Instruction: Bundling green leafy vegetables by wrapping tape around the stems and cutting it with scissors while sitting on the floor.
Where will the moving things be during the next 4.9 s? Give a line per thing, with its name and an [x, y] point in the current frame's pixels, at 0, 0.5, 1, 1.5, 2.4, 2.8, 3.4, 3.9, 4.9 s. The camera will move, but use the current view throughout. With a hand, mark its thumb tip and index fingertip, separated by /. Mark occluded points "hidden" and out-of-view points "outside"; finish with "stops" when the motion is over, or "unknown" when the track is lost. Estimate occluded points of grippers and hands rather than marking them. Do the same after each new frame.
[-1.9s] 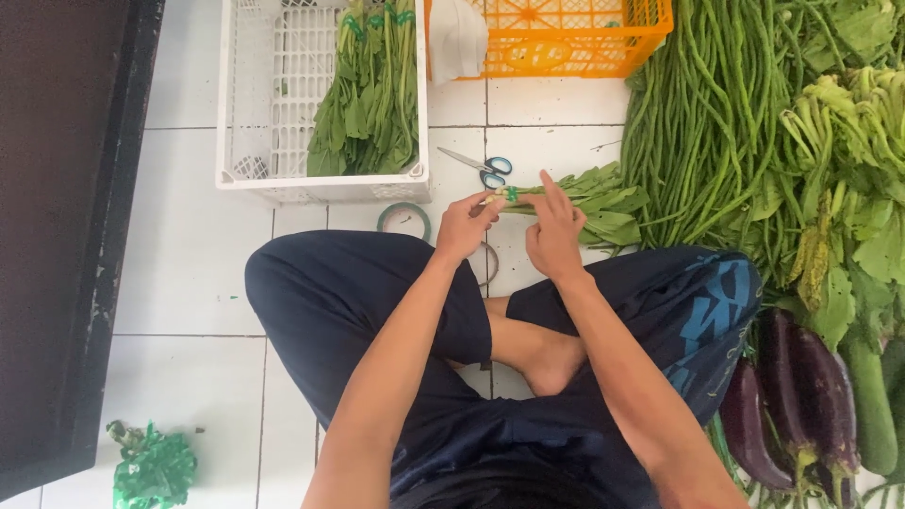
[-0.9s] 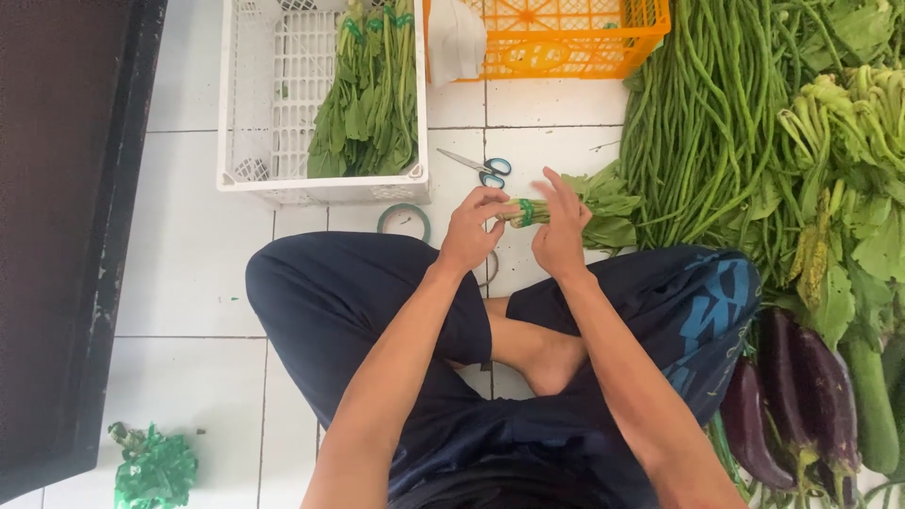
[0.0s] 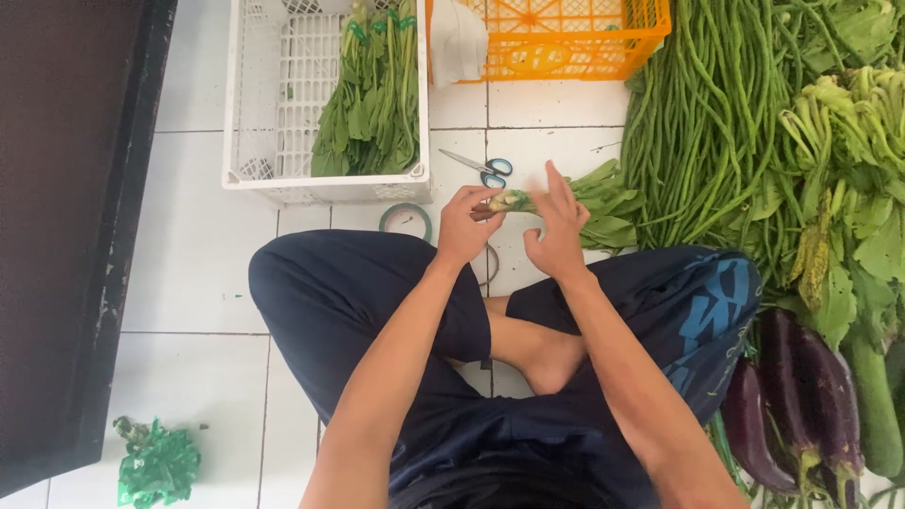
taped bunch of leafy greens: [585, 201] [588, 202] [595, 206] [604, 212] [596, 212] stops
left hand: [503, 213]/[501, 189] [504, 213]/[502, 192] [509, 225]/[511, 201] [512, 233]/[515, 209] [511, 233]/[511, 207] [509, 233]/[510, 207] [512, 238]/[510, 210] [509, 234]/[510, 207] [509, 230]/[516, 209]
right hand: [538, 229]/[520, 190] [530, 227]/[515, 194] [524, 214]/[524, 207] [524, 223]/[525, 214] [521, 227]/[518, 212] [526, 222]/[522, 213] [521, 225]/[520, 207] [525, 224]/[529, 218] [527, 225]/[520, 207]

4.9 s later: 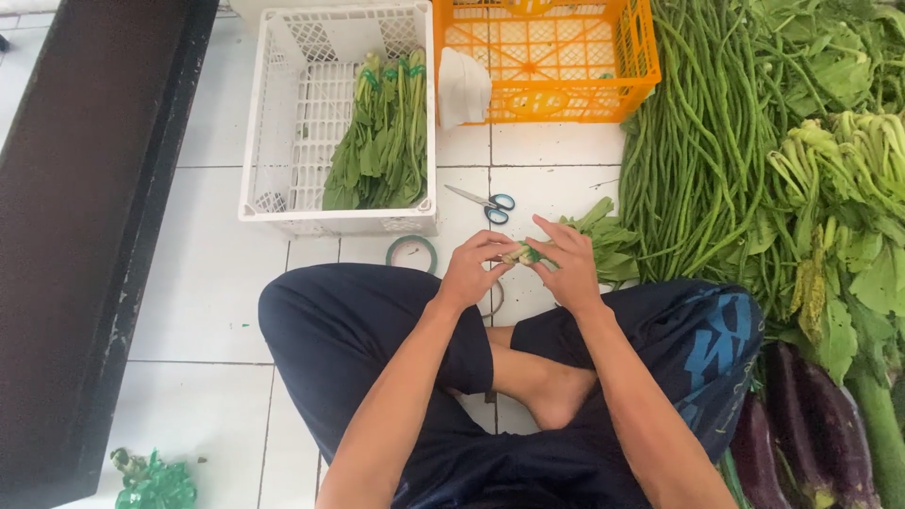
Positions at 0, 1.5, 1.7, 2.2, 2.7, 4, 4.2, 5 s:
taped bunch of leafy greens: [591, 245] [417, 217] [369, 173] [314, 151] [342, 154] [362, 155] stops
left hand: [512, 263]/[518, 242] [433, 223]/[406, 192] [386, 172]/[365, 145] [318, 142]/[314, 119] [346, 142]/[335, 124] [373, 137]/[359, 128] [355, 132]/[350, 124] [364, 128]/[357, 117]
right hand: [529, 258]/[522, 240] [489, 178]/[492, 156] [522, 195]/[542, 176] [519, 209]/[520, 191] [518, 205]/[519, 188] [413, 191]/[416, 149] stops

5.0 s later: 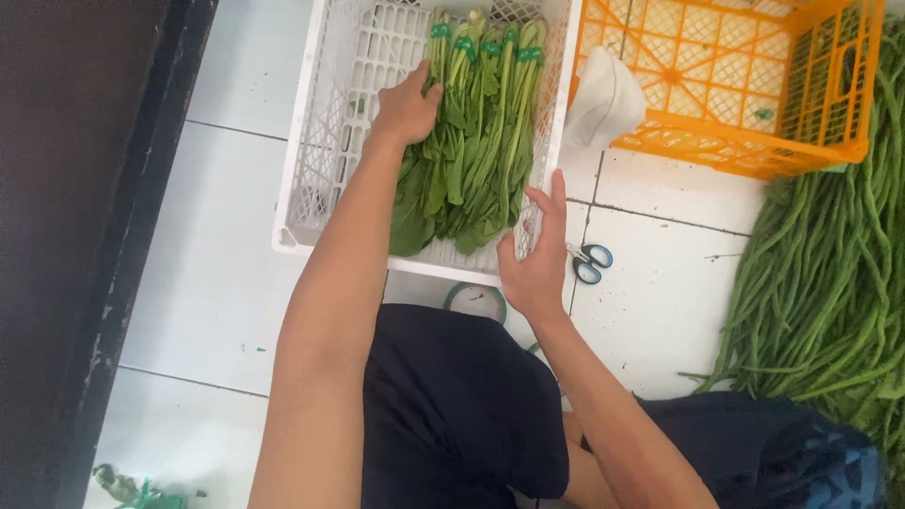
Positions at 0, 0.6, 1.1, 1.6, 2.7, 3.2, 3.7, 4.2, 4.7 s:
taped bunch of leafy greens: [426, 124] [385, 119] stops
loose bunch of leafy greens: hidden hidden hidden hidden hidden hidden hidden outside [681, 354]
left hand: [434, 87]/[424, 61] [521, 142]/[527, 100] [553, 377]/[549, 363] [549, 357]/[548, 335] [569, 371]/[572, 345] [559, 421]/[547, 386] [572, 467]/[542, 432] [562, 438]/[559, 417] [523, 374]/[530, 360]
right hand: [511, 242]/[524, 192] [519, 240]/[555, 193] [643, 408]/[644, 376] outside unknown

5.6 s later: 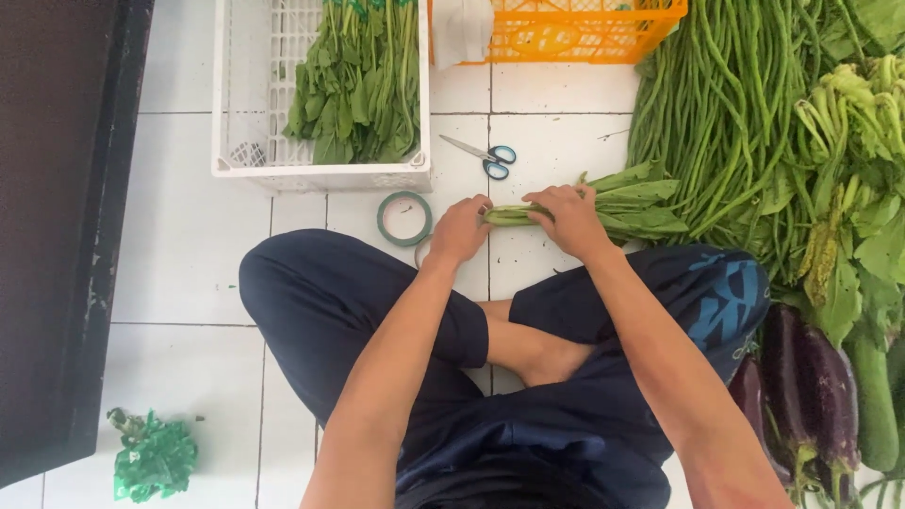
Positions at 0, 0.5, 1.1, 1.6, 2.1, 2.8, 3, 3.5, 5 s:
thin roll of green tape: [430, 254] [430, 254] [430, 254] [430, 254] [430, 254] [430, 254] [430, 254] hidden [501, 210]
left hand: [487, 227]/[489, 207] [487, 227]/[489, 207] [489, 226]/[490, 206] [494, 215]/[499, 209] [491, 219]/[499, 213] [493, 226]/[496, 207] [491, 229]/[482, 205] [450, 265]/[448, 220] [513, 236]/[501, 177]
right hand: [529, 213]/[525, 201] [528, 211]/[525, 206] [526, 217]/[523, 209] [524, 215]/[520, 208] [523, 219]/[521, 209] [537, 225]/[534, 198] [535, 218]/[542, 185] [557, 191]/[571, 166] [511, 230]/[524, 209]

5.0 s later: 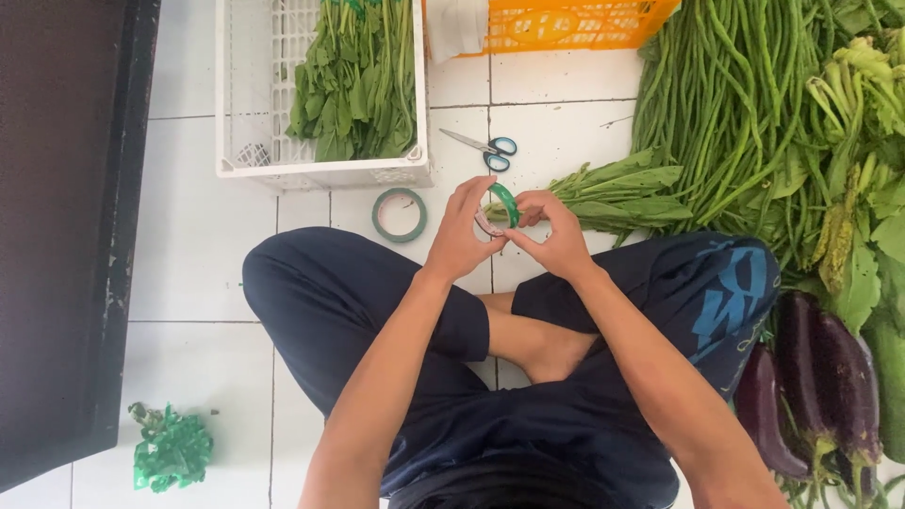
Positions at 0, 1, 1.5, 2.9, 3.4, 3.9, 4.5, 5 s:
left hand: [508, 235]/[495, 175] [507, 234]/[494, 176] [507, 229]/[487, 172] [501, 233]/[489, 174] [500, 233]/[489, 175] [498, 233]/[491, 177] [495, 244]/[487, 186] [499, 254]/[491, 196]
right hand: [506, 229]/[519, 207] [506, 229]/[521, 211] [503, 224]/[519, 222] [518, 208]/[523, 217] [519, 208]/[523, 216] [518, 209]/[522, 218] [515, 221]/[520, 231] [517, 237]/[519, 221]

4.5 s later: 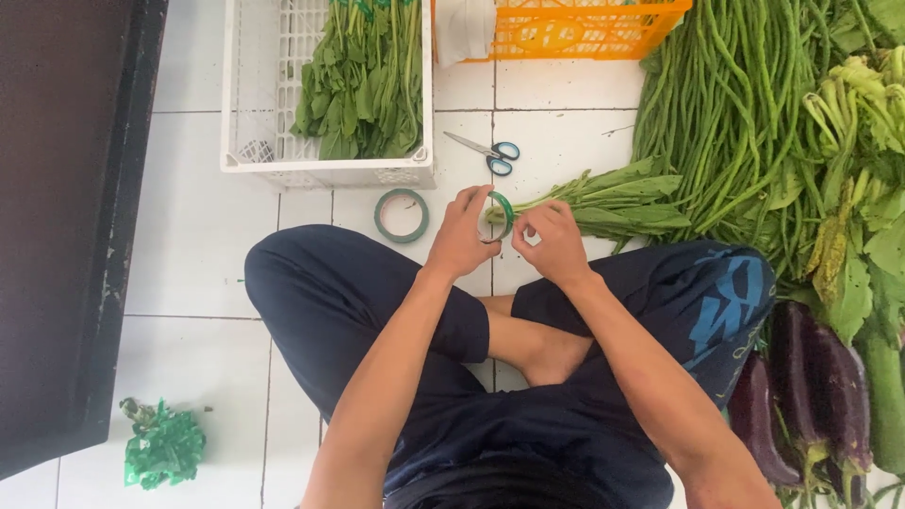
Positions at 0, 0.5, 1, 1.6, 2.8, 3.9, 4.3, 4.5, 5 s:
thin roll of green tape: [495, 216] [498, 226] [500, 227] [533, 239] [491, 215] [475, 240] [477, 242] stops
left hand: [497, 246]/[490, 189] [501, 256]/[493, 199] [507, 253]/[502, 233] [524, 256]/[527, 260] [498, 236]/[489, 243] [485, 234]/[498, 214] stops
right hand: [517, 223]/[522, 233] [518, 239]/[521, 224] [526, 235]/[528, 230] [559, 217]/[554, 219] [548, 201]/[549, 208] [528, 169]/[529, 169] [522, 160]/[520, 160] [523, 158]/[522, 158] [513, 165]/[514, 165]

